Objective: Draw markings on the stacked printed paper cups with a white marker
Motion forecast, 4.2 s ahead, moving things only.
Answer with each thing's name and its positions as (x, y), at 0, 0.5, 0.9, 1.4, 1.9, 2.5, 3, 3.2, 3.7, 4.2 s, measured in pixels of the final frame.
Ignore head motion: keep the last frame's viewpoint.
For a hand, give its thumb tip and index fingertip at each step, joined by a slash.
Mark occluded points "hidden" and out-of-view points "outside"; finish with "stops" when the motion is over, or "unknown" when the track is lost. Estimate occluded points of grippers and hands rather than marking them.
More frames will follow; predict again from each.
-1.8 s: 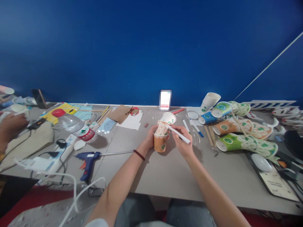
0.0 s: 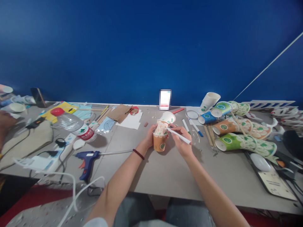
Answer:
white marker: (179, 136) (181, 135) (181, 135) (181, 135) (181, 136) (181, 136) (181, 136) (181, 135) (182, 134) (185, 132)
left hand: (158, 123)/(167, 128) (162, 126)/(165, 124) (165, 127)/(164, 123) (166, 128)/(164, 123) (166, 127)/(165, 123) (166, 127)/(165, 124) (166, 127)/(165, 124) (164, 126)/(165, 124) (161, 124)/(167, 127) (155, 122)/(164, 125)
right hand: (173, 132)/(171, 131) (175, 131)/(174, 129) (174, 132)/(173, 129) (173, 132)/(172, 128) (174, 132)/(173, 129) (173, 132)/(173, 129) (174, 132)/(173, 130) (175, 132)/(173, 130) (176, 131)/(175, 129) (179, 128)/(177, 127)

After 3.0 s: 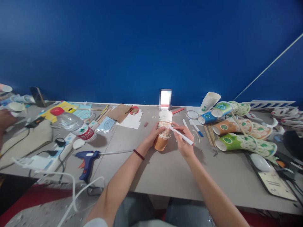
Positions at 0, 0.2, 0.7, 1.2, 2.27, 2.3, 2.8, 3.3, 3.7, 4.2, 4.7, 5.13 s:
left hand: (166, 127)/(165, 123) (165, 126)/(165, 124) (161, 124)/(167, 127) (155, 122)/(164, 125) (162, 124)/(166, 125) stops

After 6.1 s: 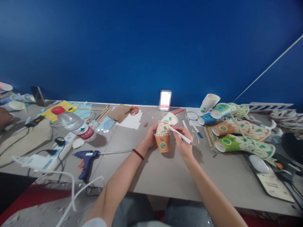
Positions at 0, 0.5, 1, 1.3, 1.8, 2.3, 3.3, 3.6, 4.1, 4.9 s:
stacked orange and white paper cups: (164, 132) (163, 132) (160, 125) (159, 121) (163, 121) stops
left hand: (159, 121)/(167, 124) (160, 125)/(167, 128) (157, 121)/(158, 117) (163, 126)/(152, 111) (169, 132)/(158, 113) (165, 131)/(157, 115) (168, 132)/(159, 115) stops
right hand: (175, 131)/(174, 129) (176, 131)/(175, 129) (179, 131)/(179, 128) (177, 132)/(177, 129) (173, 136)/(172, 133) (173, 136)/(171, 135) (171, 136)/(169, 135) stops

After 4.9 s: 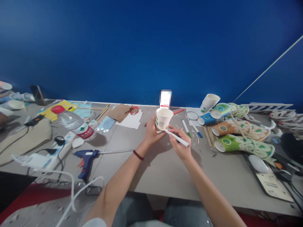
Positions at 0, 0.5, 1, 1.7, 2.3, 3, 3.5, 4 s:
white marker: (177, 138) (178, 138) (179, 138) (180, 138) (180, 138) (180, 137) (181, 137) (185, 135)
left hand: (168, 131)/(158, 114) (167, 131)/(158, 114) (167, 131)/(158, 114) (166, 131)/(159, 114) (165, 131)/(158, 113) (165, 131)/(158, 114) (165, 132)/(160, 115) (163, 127)/(156, 112)
right hand: (171, 135)/(169, 133) (171, 135)/(169, 132) (172, 135)/(170, 132) (174, 133)/(172, 131) (174, 133)/(172, 132) (174, 134)/(172, 132) (174, 133)/(173, 132) (179, 132)/(180, 129)

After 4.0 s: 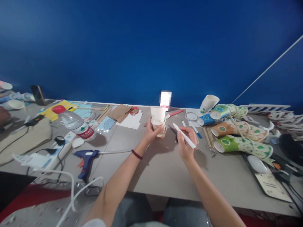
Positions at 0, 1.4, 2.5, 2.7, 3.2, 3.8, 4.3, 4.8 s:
stacked orange and white paper cups: (159, 122) (164, 122) (165, 123) (165, 122) (165, 122) (165, 122) (163, 125) (163, 130)
left hand: (163, 127)/(156, 113) (167, 130)/(162, 114) (167, 131)/(162, 114) (167, 131)/(163, 113) (166, 130)/(162, 114) (167, 131)/(162, 114) (164, 127)/(161, 117) (164, 127)/(163, 119)
right hand: (179, 132)/(179, 129) (175, 133)/(173, 131) (176, 131)/(175, 130) (177, 131)/(176, 130) (177, 132)/(176, 130) (177, 132)/(176, 131) (179, 131)/(179, 129) (177, 131)/(177, 129)

